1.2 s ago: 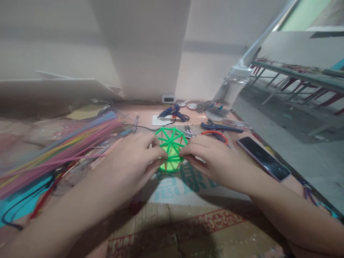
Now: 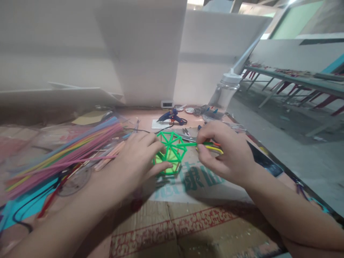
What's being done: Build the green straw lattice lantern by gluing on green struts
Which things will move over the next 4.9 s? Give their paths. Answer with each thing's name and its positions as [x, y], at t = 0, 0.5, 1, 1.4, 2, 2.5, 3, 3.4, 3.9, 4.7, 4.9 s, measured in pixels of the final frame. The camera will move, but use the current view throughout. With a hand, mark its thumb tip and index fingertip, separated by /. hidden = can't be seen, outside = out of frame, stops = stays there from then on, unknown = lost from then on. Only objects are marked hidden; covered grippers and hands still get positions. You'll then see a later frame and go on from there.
short green strut: [189, 145] [185, 156] [206, 183] [180, 158] [154, 134] [144, 125] [145, 121] [157, 131] [172, 143] [144, 123] [145, 127]
left hand: [169, 164]/[161, 155] [163, 161]/[177, 152] [196, 208]/[211, 169] [179, 160]/[180, 160] [148, 135]/[144, 136] [140, 127]/[137, 128] [141, 126]/[138, 127] [156, 135]/[153, 138] [172, 150]/[163, 156] [145, 129]/[144, 124] [148, 132]/[145, 130]
right hand: [201, 144]/[199, 149] [201, 152]/[196, 161] [206, 165]/[204, 175] [186, 158]/[184, 165] [205, 139]/[205, 134] [210, 146]/[204, 134] [224, 141]/[214, 117] [188, 167]/[185, 135] [179, 174]/[181, 144] [206, 138]/[204, 127] [204, 142]/[200, 132]

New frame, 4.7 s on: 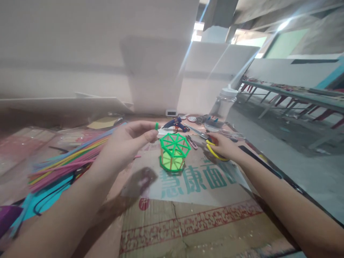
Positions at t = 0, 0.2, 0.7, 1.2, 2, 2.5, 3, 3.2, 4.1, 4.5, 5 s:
green lattice lantern: [174, 153] [174, 153] [174, 153] [174, 153] [174, 153] [174, 152] [171, 153] [169, 151] [178, 156] [178, 158] [178, 160]
short green strut: [157, 127] [158, 131] [158, 132] hidden hidden hidden hidden [161, 140] hidden hidden hidden
blue hot glue gun: [173, 123] [173, 123] [173, 123] [174, 123] [205, 120] [200, 140] [198, 141] [199, 140] [202, 130] [208, 127] [209, 128]
left hand: [159, 132]/[156, 128] [161, 134]/[157, 133] [162, 135]/[157, 139] [161, 141]/[158, 149] [164, 148]/[162, 152] [164, 150]/[167, 151] [166, 151]/[168, 152] [162, 146]/[165, 136] [172, 162]/[172, 165] [173, 166]/[180, 169] [164, 150]/[164, 155]
right hand: [207, 144]/[206, 134] [206, 149]/[202, 140] [194, 128]/[194, 121] [176, 128]/[178, 126] [201, 132]/[201, 134] [199, 154]/[202, 155] [198, 154]/[204, 155] [198, 151]/[206, 154] [208, 136]/[204, 146] [209, 134]/[205, 145] [211, 135]/[206, 145]

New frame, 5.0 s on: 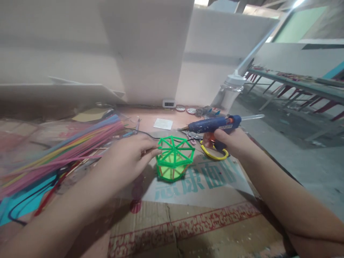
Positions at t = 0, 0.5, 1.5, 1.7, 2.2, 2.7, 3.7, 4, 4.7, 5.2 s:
green lattice lantern: [174, 158] [174, 155] [161, 146] [162, 147] [163, 146] [164, 146] stops
blue hot glue gun: [214, 126] [213, 129] [196, 140] [195, 141] [195, 141] [197, 142] [200, 147] [203, 136] [203, 138] [202, 139]
left hand: [157, 149]/[158, 153] [158, 145]/[162, 147] [144, 133]/[148, 136] [157, 146]/[158, 141] [155, 148]/[158, 148] [156, 148]/[158, 148] [154, 148]/[158, 148] stops
right hand: [214, 132]/[206, 142] [212, 135]/[205, 144] [194, 148]/[198, 150] [193, 150]/[195, 147] [193, 149]/[193, 147] [192, 151]/[193, 149] [193, 155]/[199, 153] [200, 144]/[203, 146] [198, 146]/[202, 145] [198, 147]/[204, 149]

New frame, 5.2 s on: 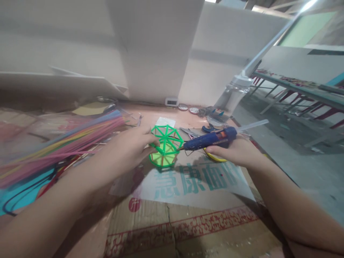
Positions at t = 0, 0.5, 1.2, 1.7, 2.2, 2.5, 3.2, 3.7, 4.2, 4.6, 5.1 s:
short green strut: hidden hidden hidden hidden [142, 123] [154, 128] [161, 139] [166, 147] [166, 150] [167, 151] [170, 146]
blue hot glue gun: [210, 140] [210, 139] [219, 133] [186, 102] [177, 110] [174, 114] stops
left hand: [154, 147]/[157, 147] [153, 147]/[157, 149] [153, 148]/[159, 149] [144, 141]/[165, 136] [135, 125]/[149, 121] [145, 131]/[151, 133] [163, 145]/[164, 146] [153, 144]/[158, 143] [154, 145]/[157, 146] [153, 145]/[157, 147] [161, 146]/[164, 148]
right hand: [202, 148]/[206, 150] [201, 148]/[204, 149] [209, 142]/[211, 147] [183, 110]/[184, 111] unknown

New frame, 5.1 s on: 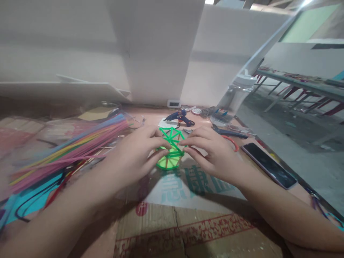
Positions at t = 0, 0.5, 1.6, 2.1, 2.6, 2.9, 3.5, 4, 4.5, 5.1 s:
left hand: [166, 149]/[170, 151] [173, 154]/[173, 153] [163, 148]/[170, 146] [157, 150]/[162, 150] [166, 153]/[165, 154] [166, 154]/[165, 154] [167, 155]/[165, 155] [156, 147]/[161, 151] [172, 158]/[174, 155] [171, 158]/[172, 158]
right hand: [185, 147]/[181, 148] [184, 150]/[180, 151] [184, 152]/[180, 154] [181, 156]/[174, 155] [178, 150]/[175, 152] [176, 153]/[175, 155] [182, 143]/[179, 146] [185, 158]/[181, 147] [186, 153]/[181, 153] [187, 154]/[181, 154]

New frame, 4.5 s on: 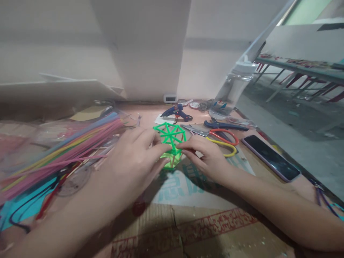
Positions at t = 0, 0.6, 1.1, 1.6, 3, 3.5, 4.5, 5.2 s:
left hand: [166, 156]/[169, 153] [166, 156]/[167, 156] [158, 148]/[161, 143] [148, 132]/[151, 126] [155, 148]/[163, 132] [155, 149]/[162, 134] [162, 144]/[163, 143] [165, 151]/[165, 149]
right hand: [182, 150]/[177, 150] [182, 151]/[176, 151] [183, 151]/[177, 151] [180, 168]/[170, 157] [175, 170]/[169, 163] [179, 166]/[174, 162] [191, 143]/[192, 145] [184, 151]/[178, 151]

